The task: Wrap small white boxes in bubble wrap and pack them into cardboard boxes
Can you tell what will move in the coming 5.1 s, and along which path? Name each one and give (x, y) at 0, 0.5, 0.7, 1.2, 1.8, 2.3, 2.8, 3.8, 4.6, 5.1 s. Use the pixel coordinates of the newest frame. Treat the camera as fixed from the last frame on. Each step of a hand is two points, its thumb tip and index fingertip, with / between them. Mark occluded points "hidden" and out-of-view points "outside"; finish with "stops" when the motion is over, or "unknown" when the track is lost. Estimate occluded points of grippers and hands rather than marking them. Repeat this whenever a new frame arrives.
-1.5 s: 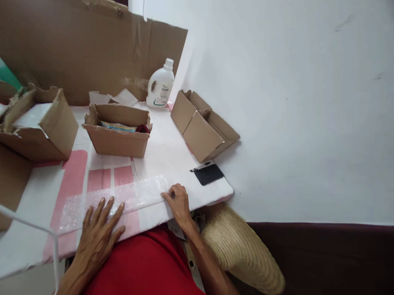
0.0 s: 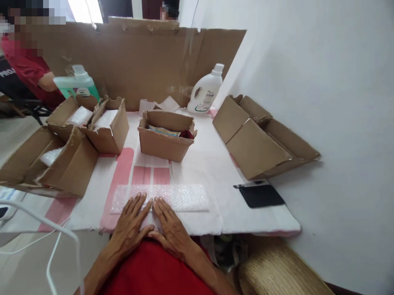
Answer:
clear bubble wrap sheet: (160, 197) (160, 197) (160, 196) (179, 195) (181, 194) (179, 194) (178, 194) (186, 197) (181, 196) (182, 201)
left hand: (148, 223)/(151, 201) (121, 206)/(111, 200) (123, 205)/(115, 210) (169, 201)/(162, 206) (180, 197)/(178, 200) (182, 204)/(181, 203) (179, 211)/(184, 209) (182, 206)/(176, 195) (180, 219)/(189, 208) (174, 200)/(166, 191)
right hand: (150, 232)/(153, 202) (148, 234)/(150, 208) (148, 233)/(150, 208) (149, 233)/(150, 210) (158, 226)/(151, 218) (158, 226)/(154, 219) (185, 224)/(180, 214) (187, 217)/(181, 215) (192, 202)/(191, 197) (192, 198)/(196, 192)

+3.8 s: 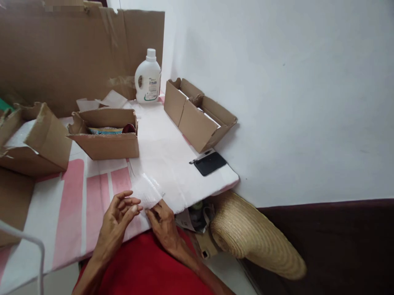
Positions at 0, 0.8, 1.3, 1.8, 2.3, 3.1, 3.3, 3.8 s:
clear bubble wrap sheet: (147, 192) (146, 192) (146, 196) (131, 188) (72, 103) (78, 118) (74, 118) outside
cardboard box with colorful packets: (106, 136) (106, 136) (106, 136) (106, 136) (106, 136) (106, 136) (106, 136) (123, 137)
left hand: (135, 205)/(132, 195) (146, 215)/(152, 201) (134, 200)/(128, 193) (122, 189)/(129, 180) (93, 143)/(89, 133) (85, 143)/(77, 129) (79, 143)/(62, 130) (92, 148)/(98, 141)
right hand: (148, 211)/(143, 212) (152, 194)/(152, 190) (154, 190)/(157, 183) (147, 188)/(150, 187) (106, 115)/(111, 112) (107, 123)/(104, 122) (96, 133)/(93, 133) (148, 136)/(143, 134)

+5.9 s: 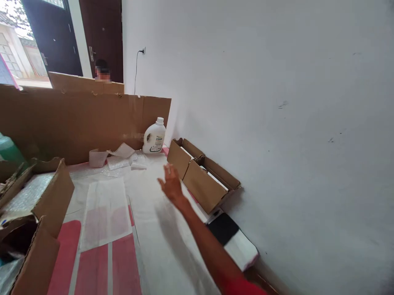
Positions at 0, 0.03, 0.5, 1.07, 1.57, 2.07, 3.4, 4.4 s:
cardboard box with white box inside: (183, 156) (183, 156) (176, 159) (167, 163) (143, 184) (127, 205) stops
clear bubble wrap sheet: (138, 162) (138, 162) (138, 162) (137, 163) (79, 216) hidden outside outside
right hand: (160, 180)/(162, 168) (168, 173)/(170, 161) unknown

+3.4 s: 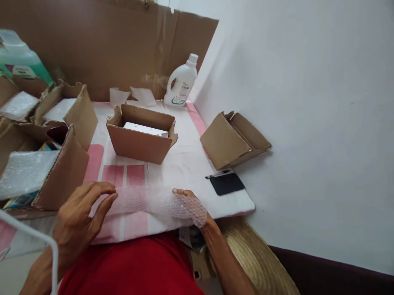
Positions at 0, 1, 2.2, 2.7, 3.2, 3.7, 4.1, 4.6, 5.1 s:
clear bubble wrap sheet: (154, 202) (150, 203) (146, 198) (142, 203) (138, 218) (139, 203) stops
left hand: (116, 199)/(117, 195) (153, 205)/(158, 193) (117, 216)/(118, 194) (125, 217)/(113, 189) (82, 236)/(102, 218) (89, 220)/(91, 216) (99, 210)/(96, 208) (118, 216)/(122, 202) (130, 226)/(139, 210)
right hand: (175, 191)/(180, 202) (163, 202)/(176, 208) (89, 222)/(100, 188) (173, 194)/(181, 173) (191, 226)/(181, 207) (189, 210)/(185, 206) (187, 202)/(186, 203) (185, 199)/(187, 206) (187, 202)/(187, 196)

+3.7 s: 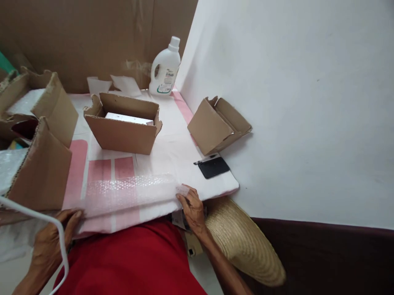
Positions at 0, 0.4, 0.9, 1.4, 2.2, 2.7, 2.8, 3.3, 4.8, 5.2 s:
clear bubble wrap sheet: (129, 195) (129, 196) (128, 192) (128, 195) (126, 195) (128, 194) (128, 195) (130, 199) (160, 187) (160, 185)
left hand: (77, 218)/(80, 214) (87, 206)/(85, 205) (108, 210)/(111, 196) (122, 219)/(129, 202) (121, 216)/(125, 201) unknown
right hand: (179, 195)/(175, 192) (176, 188)/(176, 190) (174, 186)/(177, 192) (175, 188)/(175, 182) (171, 205)/(172, 189) (178, 187)/(182, 195) (178, 188)/(182, 195) (181, 189)/(184, 185) (138, 220)/(137, 217) (150, 227)/(143, 225)

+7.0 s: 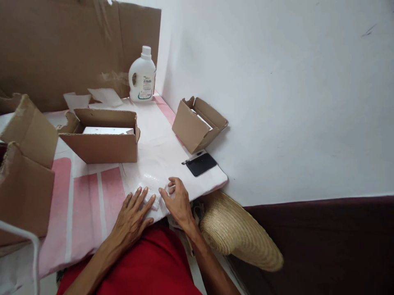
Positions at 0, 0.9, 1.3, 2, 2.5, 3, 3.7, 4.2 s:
cardboard box with white box inside: (101, 137) (101, 137) (101, 137) (101, 137) (133, 140) (121, 140) (49, 131) (46, 131)
clear bubble wrap sheet: (151, 193) (105, 121) (105, 127) (29, 115) stops
left hand: (148, 216)/(155, 198) (92, 150)/(57, 123) (96, 130)/(97, 129) (74, 122)/(72, 122) (106, 160)/(98, 149) unknown
right hand: (160, 189)/(165, 181) (111, 117)/(113, 114) (107, 129)/(116, 124) (131, 116)/(132, 119) (154, 144)/(154, 139) (146, 131)/(141, 131) (68, 96)/(64, 109) (104, 115)/(107, 104)

